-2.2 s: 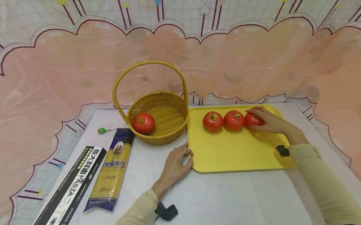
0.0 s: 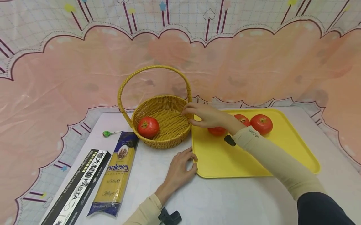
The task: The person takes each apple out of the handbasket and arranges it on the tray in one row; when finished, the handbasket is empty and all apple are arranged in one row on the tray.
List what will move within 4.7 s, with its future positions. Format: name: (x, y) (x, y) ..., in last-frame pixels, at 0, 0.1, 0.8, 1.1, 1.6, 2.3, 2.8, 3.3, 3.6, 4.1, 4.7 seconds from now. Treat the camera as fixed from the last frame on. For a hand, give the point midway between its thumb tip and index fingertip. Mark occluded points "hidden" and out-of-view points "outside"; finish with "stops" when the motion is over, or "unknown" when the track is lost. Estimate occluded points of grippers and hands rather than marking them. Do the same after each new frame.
red apple: (148, 128) (148, 128) (148, 128) (148, 128) (148, 128) (152, 126) (154, 128) (156, 126) (160, 123) (169, 121) (175, 118)
right hand: (182, 119) (178, 119) (158, 124) (149, 128) (141, 132) (145, 132) (147, 133) (148, 131) (151, 127) (160, 124) (166, 121)

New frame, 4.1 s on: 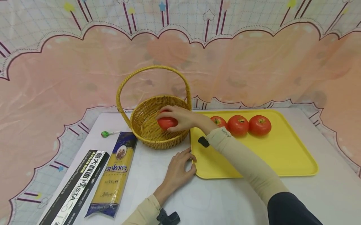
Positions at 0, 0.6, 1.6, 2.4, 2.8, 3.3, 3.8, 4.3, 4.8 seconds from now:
red apple: (168, 121) (174, 118) (188, 116) (205, 115) (215, 114) (226, 114) (236, 115) (246, 114) (255, 113)
right hand: (158, 125) (164, 121) (178, 120) (195, 119) (205, 117) (215, 116) (226, 117) (235, 116) (245, 116)

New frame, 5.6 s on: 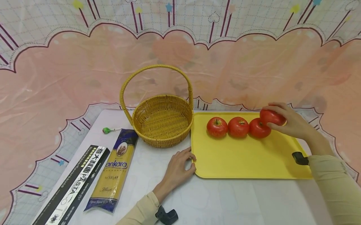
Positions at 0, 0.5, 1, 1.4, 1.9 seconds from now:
red apple: (273, 117) (279, 118) (282, 122) (281, 126) (279, 128)
right hand: (261, 118) (268, 119) (271, 122) (270, 127) (269, 128)

